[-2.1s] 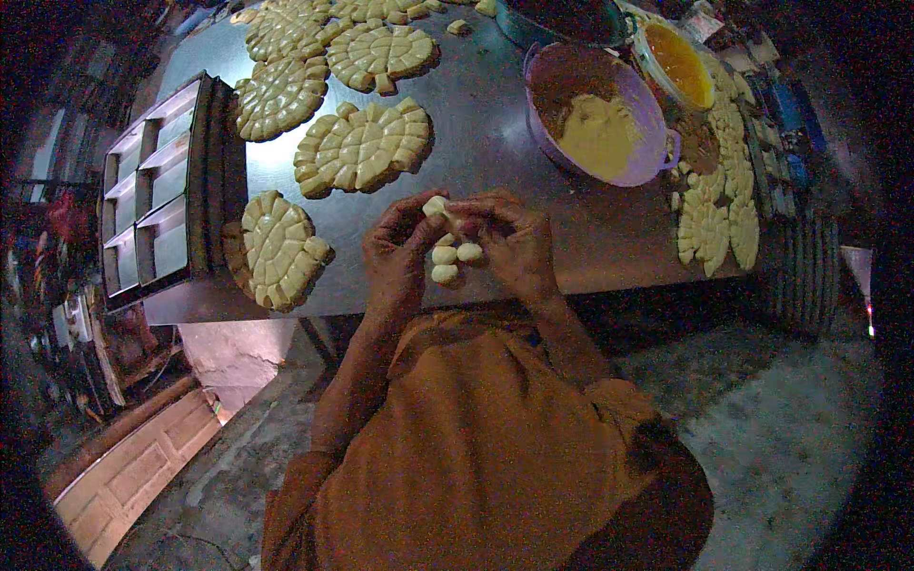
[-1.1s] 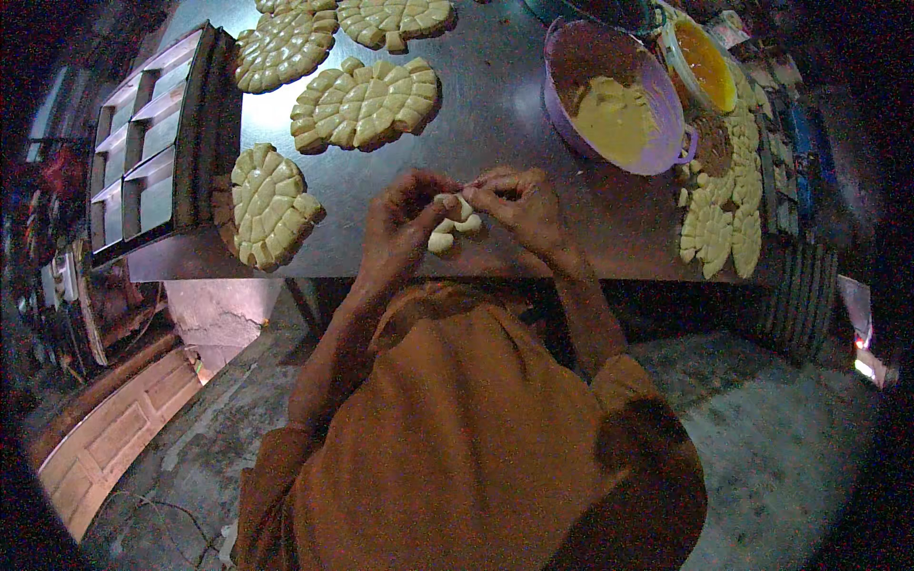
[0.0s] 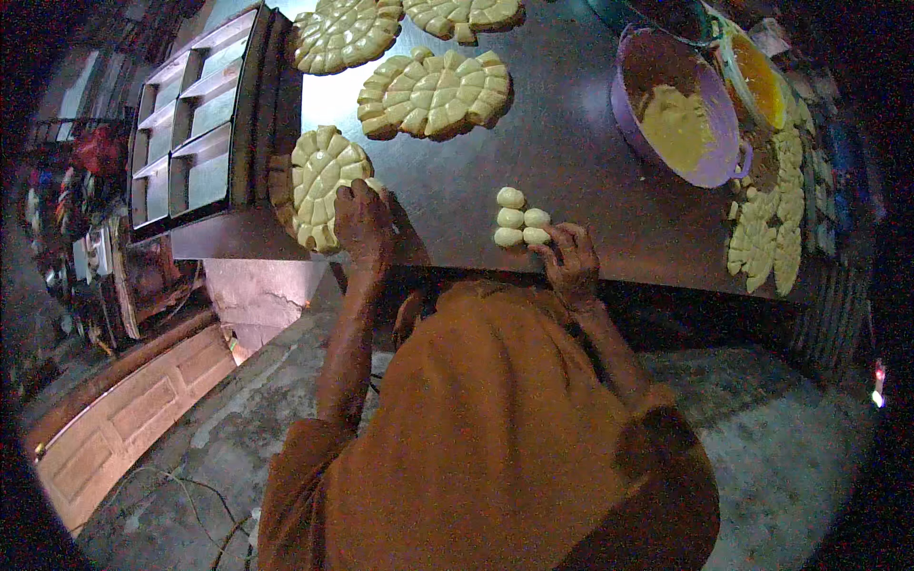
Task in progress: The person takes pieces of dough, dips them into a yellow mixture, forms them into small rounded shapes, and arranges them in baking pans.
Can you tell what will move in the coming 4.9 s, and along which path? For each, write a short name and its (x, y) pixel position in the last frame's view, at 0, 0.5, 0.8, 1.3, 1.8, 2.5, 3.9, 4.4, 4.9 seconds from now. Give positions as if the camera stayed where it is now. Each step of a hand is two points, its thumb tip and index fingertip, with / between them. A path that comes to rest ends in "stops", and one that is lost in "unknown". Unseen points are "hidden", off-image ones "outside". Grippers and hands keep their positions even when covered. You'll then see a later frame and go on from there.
small pale dough piece: (373, 188) (496, 183) (571, 185) (688, 201) (736, 133) (766, 77) (604, 174) (542, 222) (532, 179)
left hand: (377, 192)/(361, 190) (473, 190)/(467, 185) (534, 180)/(528, 176) (635, 195)/(629, 196) (705, 212)/(707, 192) (617, 147)/(617, 150) (547, 151)/(568, 162) (534, 214)/(534, 204) (510, 178)/(512, 169)
right hand: (545, 242)/(545, 227) (470, 183)/(462, 167) (525, 186)/(537, 154) (650, 203)/(649, 179) (668, 206)/(667, 184) (758, 72)/(754, 62) (619, 196)/(617, 157) (563, 219)/(555, 202) (520, 208)/(535, 173)

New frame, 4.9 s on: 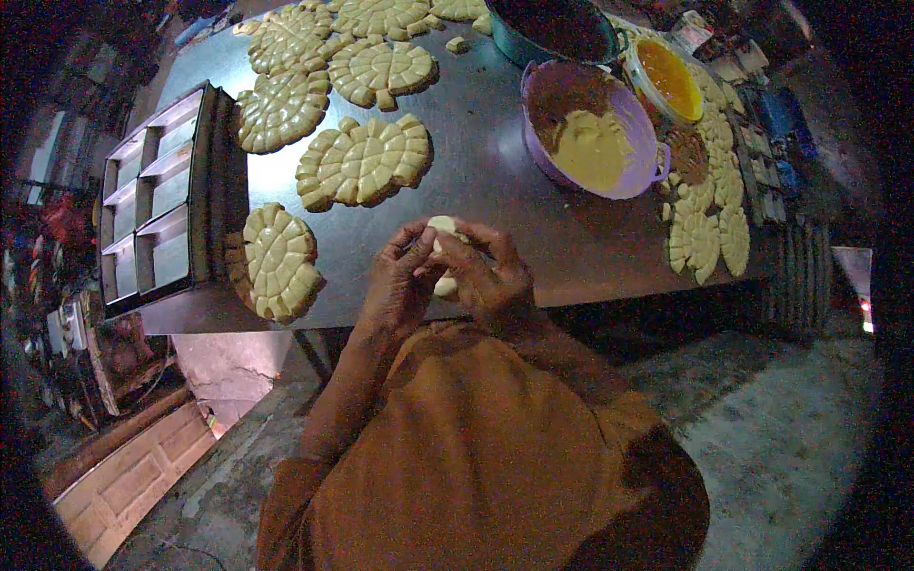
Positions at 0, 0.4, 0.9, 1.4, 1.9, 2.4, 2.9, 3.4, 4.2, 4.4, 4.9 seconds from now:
small pale dough piece: (443, 231) (436, 229) (458, 248) (463, 245) stops
small pale dough piece: (271, 210) (271, 210) (271, 210) (271, 210) (271, 210) (272, 212) (256, 198) (431, 215) (581, 239) (612, 246) (544, 37)
left hand: (429, 233)/(433, 223) (436, 228)/(439, 214) (447, 243)/(452, 239) (462, 242)/(456, 218) (427, 230)/(409, 198) (301, 219)/(286, 222) (243, 190)/(250, 189) (417, 212)/(418, 212) (614, 256)/(621, 240) (626, 256)/(623, 225) (435, 219)/(433, 220)
right hand: (440, 258)/(445, 225) (454, 237)/(451, 225) (457, 248)/(461, 226) (474, 239)/(475, 237) (479, 245)/(470, 233) (469, 236)/(467, 223) (456, 253)/(457, 242) (426, 228)/(428, 202) (565, 238)/(554, 224) (587, 220)/(573, 208) (548, 48)/(540, 47)

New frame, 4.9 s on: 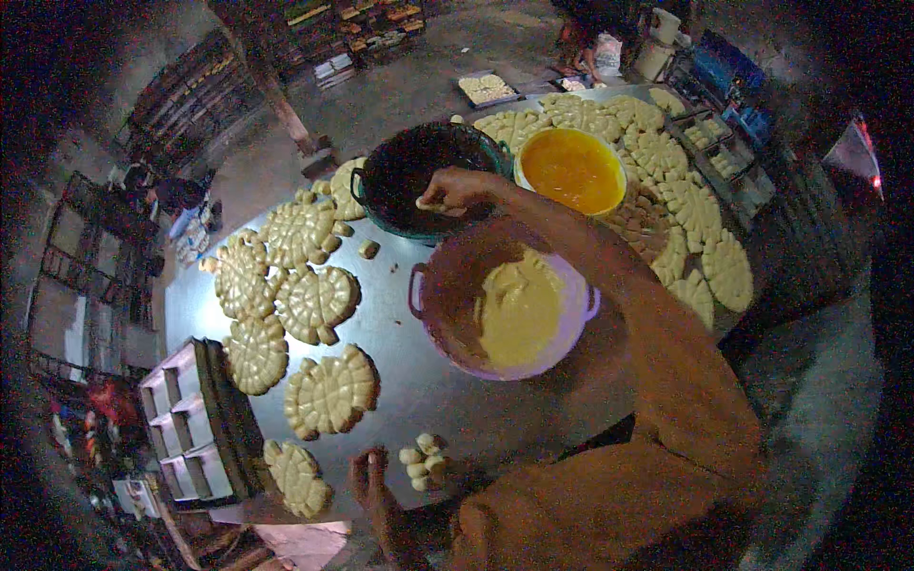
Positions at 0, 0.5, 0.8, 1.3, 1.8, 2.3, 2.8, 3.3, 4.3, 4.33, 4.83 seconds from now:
small pale dough piece: (427, 203) (411, 243) (432, 226) (382, 389) (353, 478) (346, 519) (334, 516) (327, 516) (354, 500) (355, 500) (353, 492)
left hand: (379, 454)/(382, 451) (367, 477)/(371, 473) (366, 465)/(367, 461) (424, 394)/(434, 377) (361, 450)/(381, 431) (378, 480)/(379, 466) (359, 462)/(380, 449) (364, 479)/(363, 459) (381, 461)/(392, 452) (381, 461)/(392, 452) (379, 460)/(385, 449)
right hand: (435, 215)/(430, 215) (411, 237)/(401, 251) (431, 224)/(418, 232) (421, 366)/(392, 320) (415, 439)/(400, 425) (399, 470)/(383, 464) (386, 487)/(359, 485) (372, 476)/(372, 461) (412, 469)/(393, 467) (410, 469)/(392, 467) (402, 463)/(397, 454)

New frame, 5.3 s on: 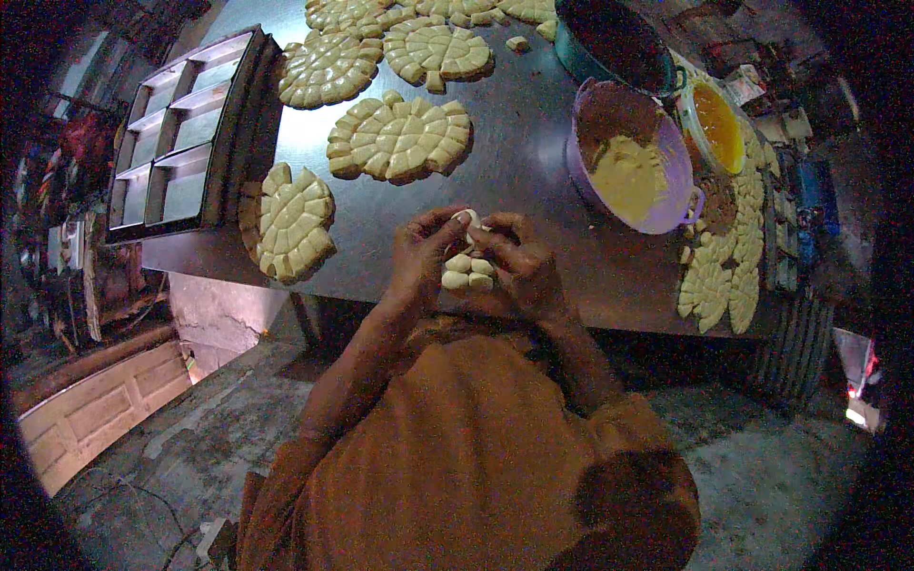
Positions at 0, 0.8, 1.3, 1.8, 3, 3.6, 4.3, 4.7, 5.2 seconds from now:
small pale dough piece: (488, 237) (488, 237) (488, 237) (488, 237) (489, 232) (490, 227) (476, 219) (478, 224) (483, 259)
small pale dough piece: (468, 220) (478, 257) (485, 252) (492, 277) hidden (508, 269) stops
left hand: (464, 218)/(468, 214) (478, 259)/(479, 254) (486, 249)/(484, 244) (506, 285)/(495, 221) (448, 218)/(451, 210) (487, 212)/(488, 210) (473, 218)/(474, 212) (472, 225)/(475, 218) (480, 245)/(483, 240)
right hand: (483, 258)/(479, 233) (474, 259)/(481, 243) (494, 254)/(497, 259) (505, 279)/(510, 248) (477, 242)/(495, 222) (499, 235)/(498, 210) (485, 236)/(490, 220) (484, 240)/(485, 231) (491, 257)/(483, 239)

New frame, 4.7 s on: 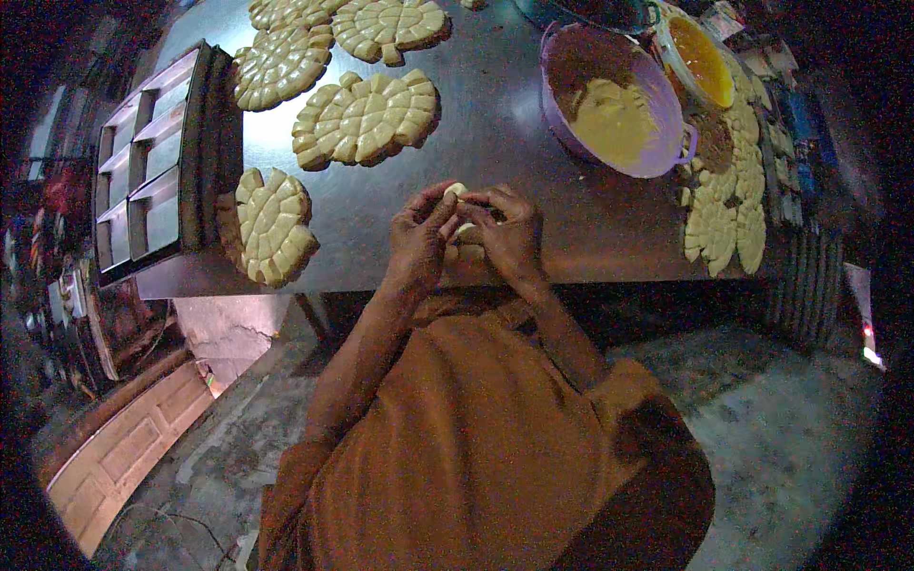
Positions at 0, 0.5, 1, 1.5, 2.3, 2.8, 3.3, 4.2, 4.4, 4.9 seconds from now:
small pale dough piece: (456, 193) (467, 228) (462, 232) (458, 234) (467, 212) stops
small pale dough piece: (393, 56) (393, 56) (393, 56) (393, 56) (393, 56) (413, 62) (472, 42) (550, 25) (554, 17) (570, 13)
left hand: (448, 195)/(451, 187) (460, 215)/(464, 209) (459, 235)/(455, 233) (462, 236)/(443, 183) (326, 253)/(319, 241) (308, 260)/(303, 248) (568, 250)/(564, 224) (355, 274)/(352, 270) (358, 251)/(356, 245) (470, 158)/(483, 154)
right hand: (464, 209)/(463, 199) (475, 225)/(463, 207) (472, 235)/(470, 230) (476, 235)/(473, 214) (445, 156)/(446, 144) (406, 67)/(414, 55) (511, 275)/(498, 250) (549, 28)/(536, 27) (551, 17)/(532, 14) (584, 31)/outside

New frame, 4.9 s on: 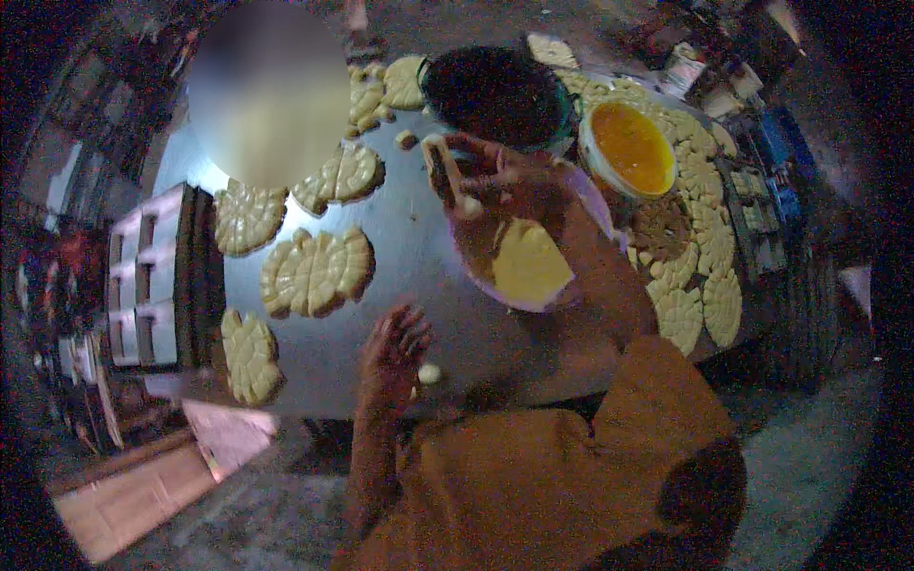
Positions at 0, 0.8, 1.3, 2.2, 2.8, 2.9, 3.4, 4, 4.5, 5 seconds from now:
small pale dough piece: (446, 174) (314, 390) (277, 431) (279, 399) (352, 396) (370, 389) (403, 399) (422, 395) stops
small pale dough piece: (406, 138) (406, 138) (406, 138) (406, 138) (406, 138) (406, 138) (406, 138) (406, 138) (375, 119) (400, 281)
left hand: (384, 323)/(403, 312) (339, 381)/(335, 365) (295, 401)/(309, 387) (310, 379)/(320, 366) (373, 380)/(379, 374) (384, 374)/(388, 365) (407, 389)/(395, 329) (377, 272)/(373, 270) (403, 132)/(394, 129) (404, 294)/(400, 284)
right hand: (464, 188)/(430, 149) (377, 392)/(347, 381) (328, 416)/(308, 402) (318, 409)/(311, 397) (385, 376)/(386, 371) (400, 370)/(404, 368) (434, 387)/(433, 369) (441, 396)/(433, 382) (507, 408)/(513, 396) (411, 286)/(415, 260)

